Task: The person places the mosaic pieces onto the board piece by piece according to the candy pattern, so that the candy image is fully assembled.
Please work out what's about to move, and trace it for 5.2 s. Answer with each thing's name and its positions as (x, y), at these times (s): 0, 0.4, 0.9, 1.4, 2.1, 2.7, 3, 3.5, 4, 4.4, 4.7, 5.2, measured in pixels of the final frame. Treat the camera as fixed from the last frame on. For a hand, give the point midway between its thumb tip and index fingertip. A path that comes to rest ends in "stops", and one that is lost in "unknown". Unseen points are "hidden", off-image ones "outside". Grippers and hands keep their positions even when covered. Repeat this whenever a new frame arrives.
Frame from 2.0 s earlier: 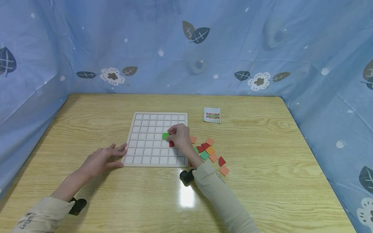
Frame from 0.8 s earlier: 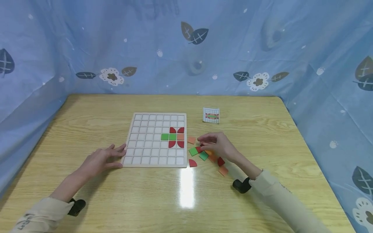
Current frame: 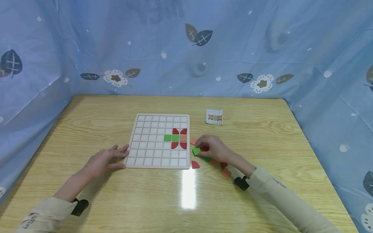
bright green square tile: (196, 151) (197, 146) (193, 142) (185, 138) (167, 135) (160, 136) stops
right hand: (197, 153) (199, 147) (195, 143) (187, 140) (169, 136) (161, 137) (161, 138) (160, 138) (160, 138) (165, 134) (174, 132) (200, 142)

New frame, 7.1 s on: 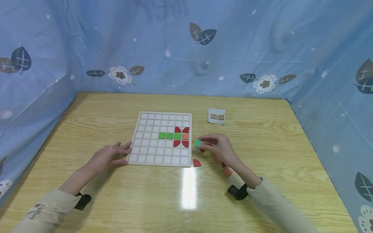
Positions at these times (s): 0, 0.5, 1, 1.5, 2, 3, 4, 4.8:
teal green square tile: (198, 142) (174, 138) (161, 132) (155, 131) (155, 131) (154, 134) stops
right hand: (200, 144) (176, 139) (162, 133) (156, 131) (156, 132) (155, 133) (191, 125) (221, 144)

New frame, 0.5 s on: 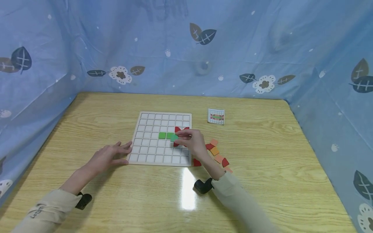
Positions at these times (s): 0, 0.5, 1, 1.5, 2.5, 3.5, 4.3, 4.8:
teal green square tile: (174, 137) (161, 132) (156, 131) (156, 131) (154, 134) stops
right hand: (176, 139) (163, 132) (157, 131) (156, 131) (156, 133) (191, 125) (221, 143) (224, 154)

